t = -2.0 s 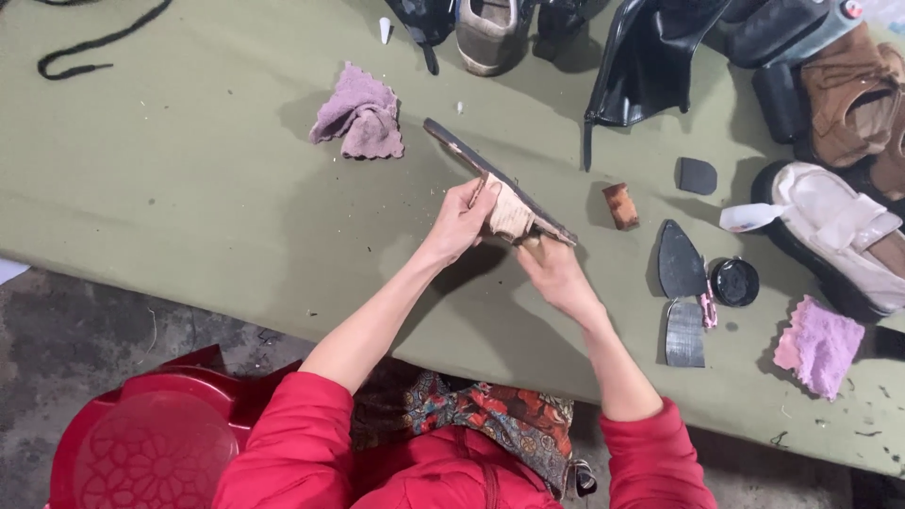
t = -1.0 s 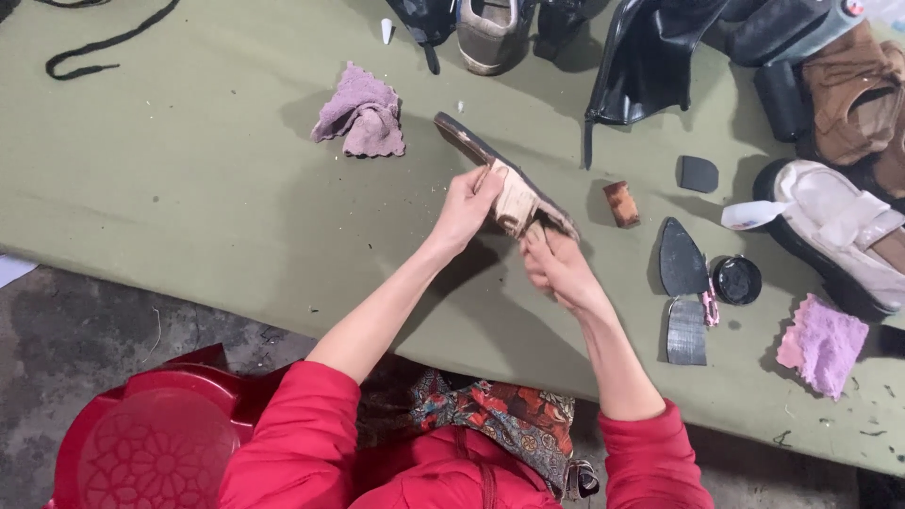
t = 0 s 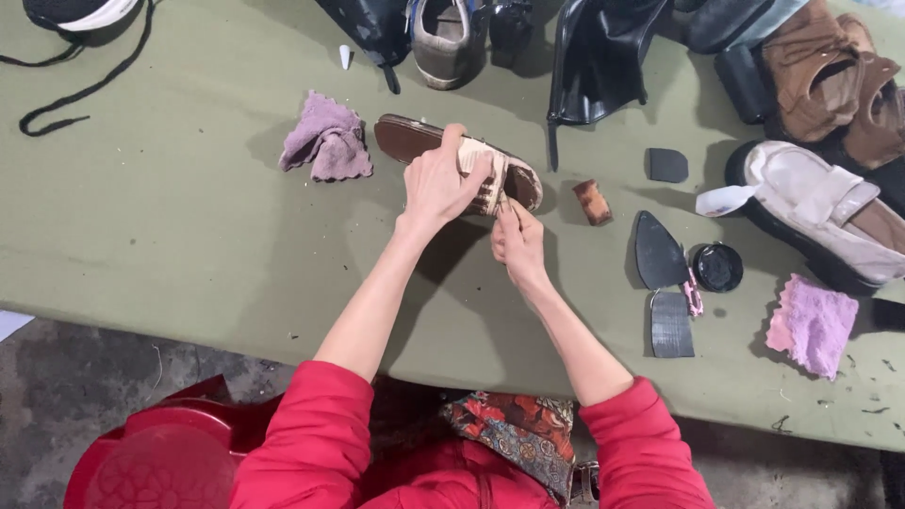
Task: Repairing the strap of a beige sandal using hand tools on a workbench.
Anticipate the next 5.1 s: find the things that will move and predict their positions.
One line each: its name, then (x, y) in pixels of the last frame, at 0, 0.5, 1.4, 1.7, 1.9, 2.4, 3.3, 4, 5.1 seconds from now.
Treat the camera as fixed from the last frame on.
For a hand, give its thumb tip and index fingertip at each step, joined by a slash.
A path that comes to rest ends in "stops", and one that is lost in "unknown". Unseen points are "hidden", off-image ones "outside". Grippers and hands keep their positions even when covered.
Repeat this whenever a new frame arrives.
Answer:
beige sandal with dark sole: (464, 161) (462, 166) (470, 173) (468, 170) (462, 171) (460, 174) (463, 179) (453, 200) (466, 193)
wooden-handled awl: (508, 211) (502, 210) hidden hidden hidden hidden (488, 233) (485, 238) (501, 236)
left hand: (489, 159)/(466, 136) (480, 166)/(470, 147) (484, 165)/(480, 152) (484, 181)/(474, 153) (478, 178)/(467, 155) (479, 180)/(467, 158) (462, 172)/(461, 160) (449, 180)/(466, 181) (442, 150)/(441, 153)
right hand: (507, 204)/(491, 205) (502, 206)/(490, 213) (498, 202)/(491, 217) (499, 213)/(487, 216) (493, 219)/(487, 219) (500, 211)/(489, 227) (497, 212)/(487, 225) (484, 227)/(502, 249) (500, 219)/(490, 229)

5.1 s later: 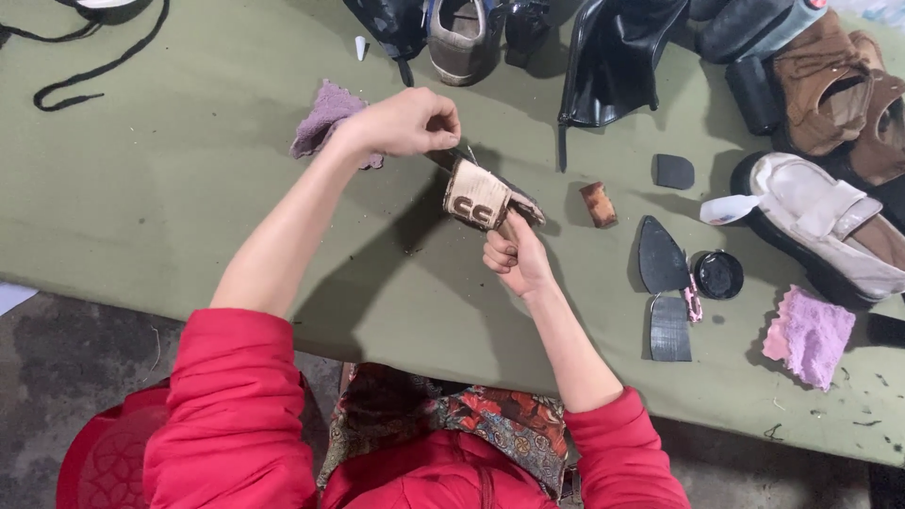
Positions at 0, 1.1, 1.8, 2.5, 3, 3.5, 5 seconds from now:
left hand: (452, 140)/(451, 144) (451, 141)/(449, 142) (462, 130)/(459, 134) (454, 156)/(457, 153) (445, 157)/(455, 153) (448, 163)/(455, 151) (466, 168)/(459, 143)
right hand: (505, 212)/(494, 222) (504, 212)/(499, 233) (502, 210)/(502, 235) (506, 206)/(503, 233) (507, 207)/(509, 238) (508, 205)/(514, 239) (521, 222)/(515, 234)

